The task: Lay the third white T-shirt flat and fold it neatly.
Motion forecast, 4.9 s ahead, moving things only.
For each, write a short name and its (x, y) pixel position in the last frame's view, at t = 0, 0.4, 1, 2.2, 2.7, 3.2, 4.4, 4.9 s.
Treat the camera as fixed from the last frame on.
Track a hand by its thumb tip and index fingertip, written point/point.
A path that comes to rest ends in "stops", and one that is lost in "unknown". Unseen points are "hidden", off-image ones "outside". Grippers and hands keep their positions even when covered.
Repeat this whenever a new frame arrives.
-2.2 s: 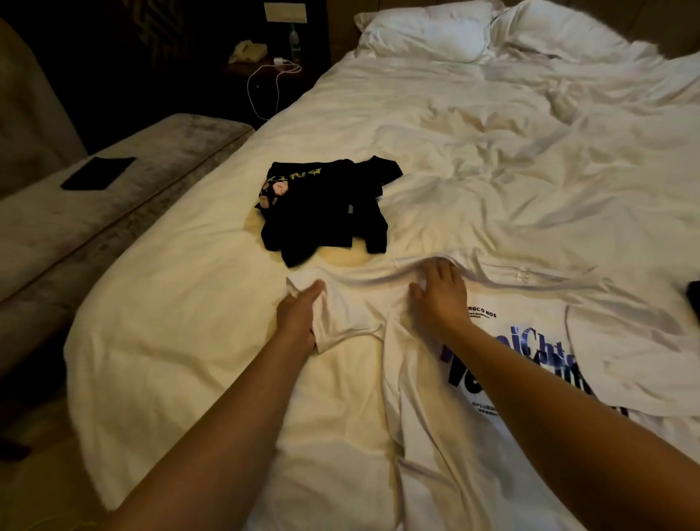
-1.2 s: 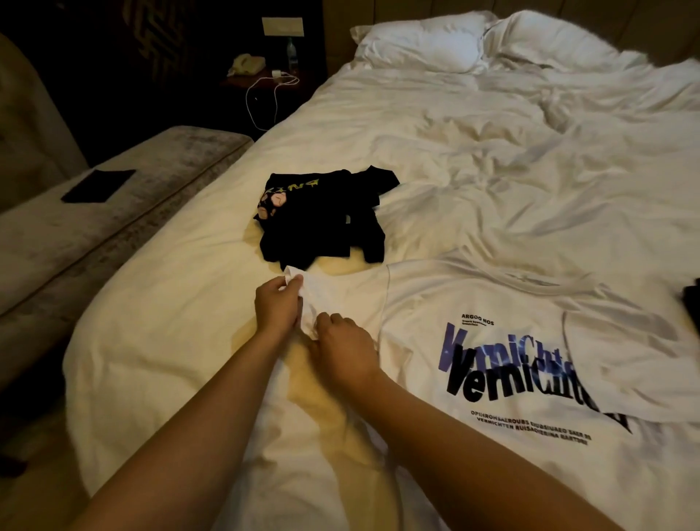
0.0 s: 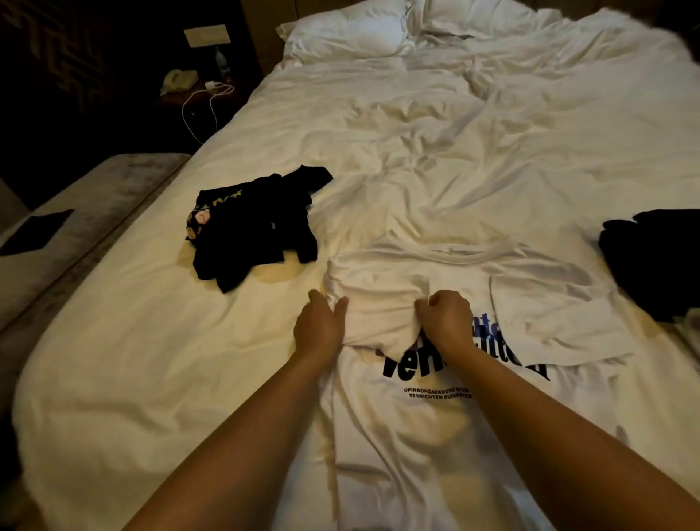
white T-shirt with blue and black print: (459, 389) (470, 391) (486, 428) (480, 376) (477, 370) (494, 390) (478, 365) (509, 416)
left hand: (342, 296)/(323, 305) (377, 339)/(364, 310) (457, 514)/(438, 468) (370, 356)/(357, 335) (413, 500)/(425, 463) (382, 440)/(376, 440) (402, 432)/(401, 433) (408, 447)/(407, 459)
right hand: (423, 301)/(431, 314) (400, 353)/(404, 331) outside (540, 373)/(557, 329) (574, 526)/(541, 482) (600, 453)/(586, 452) (527, 476)/(526, 461) (600, 482)/(603, 504)

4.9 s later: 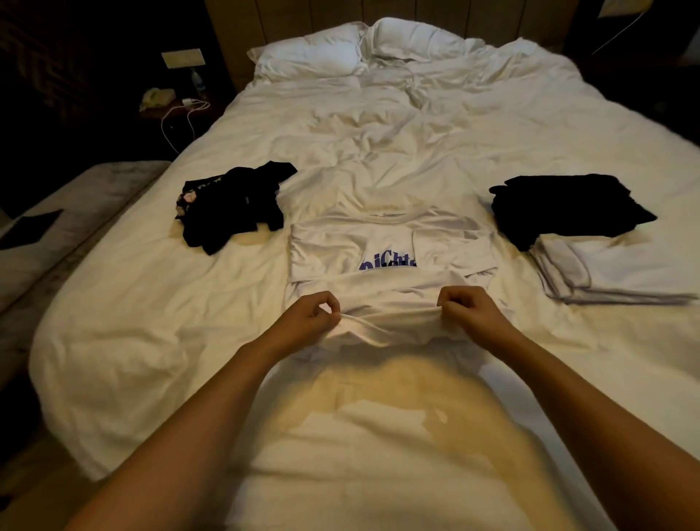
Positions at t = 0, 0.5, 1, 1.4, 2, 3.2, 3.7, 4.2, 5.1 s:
white T-shirt with blue and black print: (394, 281) (393, 286) (392, 289) (388, 293) (395, 297) (394, 288) (388, 288) (391, 278) (389, 268)
left hand: (338, 316)/(336, 319) (352, 324)/(346, 329) (346, 308)/(342, 319) (330, 294)/(310, 313) (314, 290)/(292, 308) (323, 277)/(311, 287) (300, 278)/(286, 285) (309, 244)/(308, 251) (317, 209)/(314, 215)
right hand: (441, 307)/(443, 319) (400, 350)/(400, 347) (402, 329)/(402, 327) (411, 322)/(417, 335) (474, 302)/(500, 323) (457, 285)/(466, 292) (488, 259)/(481, 266) (495, 242)/(484, 242) (450, 210)/(458, 204)

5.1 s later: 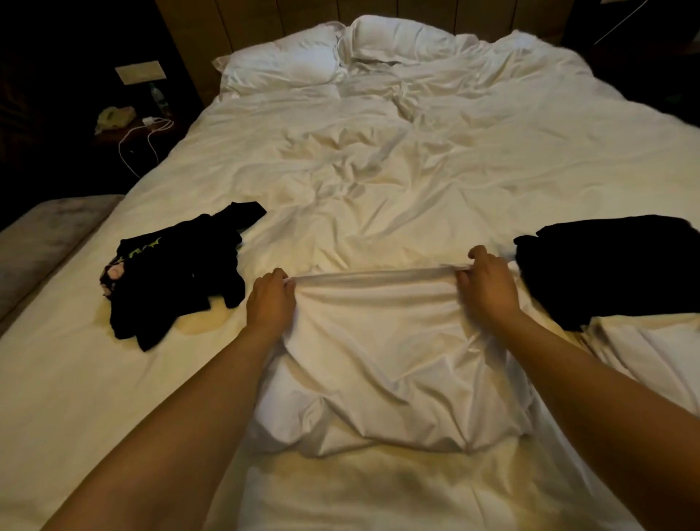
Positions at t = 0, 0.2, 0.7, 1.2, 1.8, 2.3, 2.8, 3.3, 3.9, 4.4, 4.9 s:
white T-shirt with blue and black print: (388, 359) (389, 359) (382, 351) (403, 357) (423, 363) (432, 366) (434, 370) (436, 369) (437, 367) (416, 358) (418, 373)
left hand: (288, 280)/(285, 288) (289, 294)/(289, 280) (424, 341)/(429, 341) (492, 336)/(482, 349) (505, 282)/(489, 287) (507, 274)/(494, 282) (508, 289)/(493, 292) (496, 274)/(497, 276) (510, 260)/(495, 261) (528, 318)/(517, 288) (414, 395)/(403, 362)
right hand: (464, 274)/(474, 264) (460, 284)/(472, 262) (523, 384)/(516, 385) (508, 404)/(508, 402) (519, 401)/(526, 394) (545, 401)/(556, 413) (538, 414)/(577, 440) (545, 415)/(587, 444) (559, 404)/(580, 405) (524, 429)/(525, 374) (453, 439)/(445, 395)

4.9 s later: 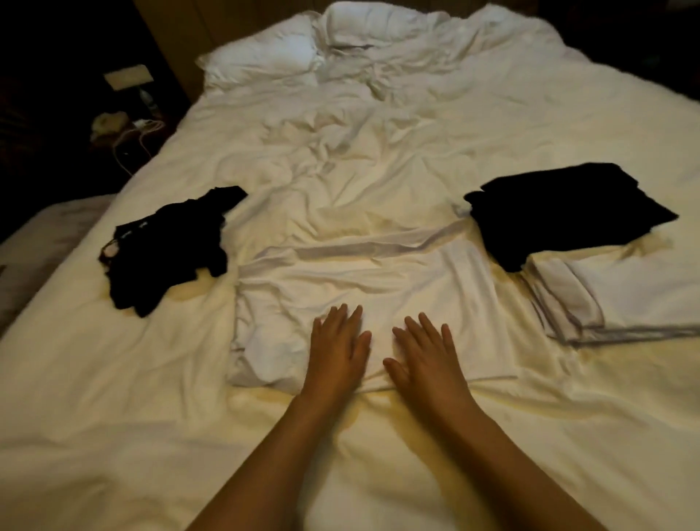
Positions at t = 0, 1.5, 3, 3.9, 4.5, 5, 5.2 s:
white T-shirt with blue and black print: (366, 312) (327, 327) (348, 313) stops
left hand: (364, 331)/(358, 307) (219, 381)/(204, 408) (292, 324)/(294, 309) (325, 332)/(317, 302) (280, 403)/(279, 375) (262, 393)/(267, 375) (257, 387)/(264, 378)
right hand: (389, 357)/(394, 331) (242, 265)/(250, 262) (313, 310)/(320, 294) (367, 318)/(378, 293) (443, 392)/(433, 372) (448, 393)/(438, 380) (458, 391)/(446, 377)

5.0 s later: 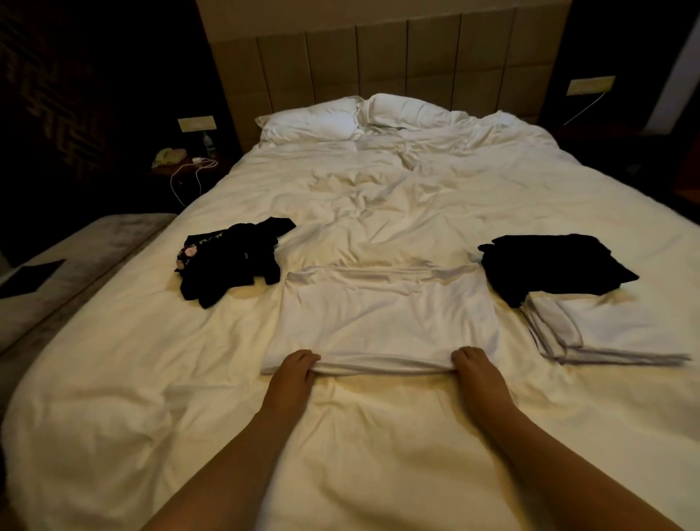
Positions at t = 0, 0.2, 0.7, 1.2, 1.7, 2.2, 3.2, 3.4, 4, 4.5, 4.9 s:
white T-shirt with blue and black print: (385, 320) (385, 318) (386, 347) (385, 339) (385, 318) (392, 314) (392, 322) (391, 321) (391, 324) (406, 320) (422, 310)
left hand: (310, 374)/(315, 360) (308, 367)/(313, 361) (295, 374)/(287, 385) (313, 321)/(308, 334) (321, 292)/(316, 303) (372, 307)/(373, 303) (346, 320)/(317, 301) (347, 320)/(319, 300) (450, 328)/(451, 322) (504, 319)/(491, 310) (504, 282)/(503, 285)
right hand: (463, 392)/(456, 378) (471, 392)/(463, 376) (461, 377)/(482, 385) (441, 317)/(459, 321) (433, 293)/(451, 294) (387, 307)/(387, 296) (434, 318)/(453, 297) (436, 316)/(453, 297) (495, 333)/(509, 343) (504, 337)/(519, 350) (504, 308)/(519, 295)

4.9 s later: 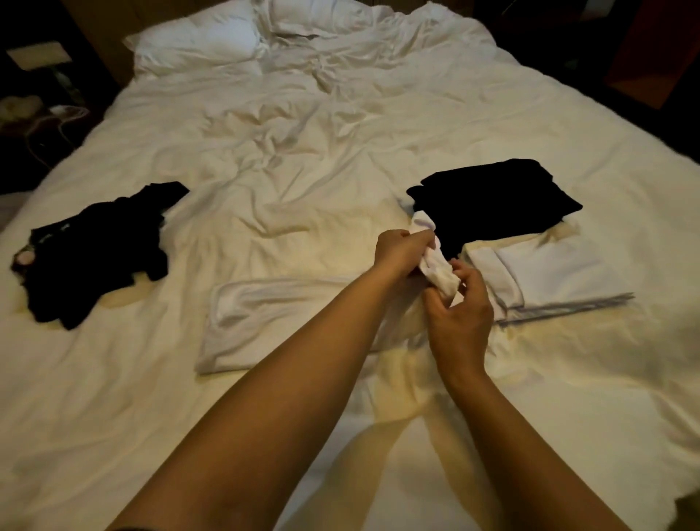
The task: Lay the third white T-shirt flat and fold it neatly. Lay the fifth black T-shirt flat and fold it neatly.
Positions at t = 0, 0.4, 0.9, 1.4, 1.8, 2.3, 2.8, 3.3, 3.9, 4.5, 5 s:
white T-shirt with blue and black print: (323, 312) (315, 302) (297, 318) (303, 314) (340, 295) (489, 253) (508, 260) (502, 280) (527, 259) (527, 259) hidden
left hand: (430, 246)/(428, 251) (288, 271)/(285, 274) (212, 301)/(210, 314) (235, 327)/(223, 332) (275, 310)/(275, 305) (457, 268)/(453, 256) (486, 255)/(450, 237) (533, 279)/(500, 240) (369, 263)/(345, 231) (154, 287)/(124, 254) (85, 306)/(65, 291)
right hand: (429, 284)/(446, 265) (288, 311)/(296, 297) (210, 365)/(224, 348) (320, 305)/(333, 320) (371, 283)/(376, 285) (575, 240)/(584, 248) (588, 249)/(615, 225) (536, 261)/(536, 232) (407, 269)/(413, 236) (181, 298)/(196, 252) (123, 278)/(135, 244)

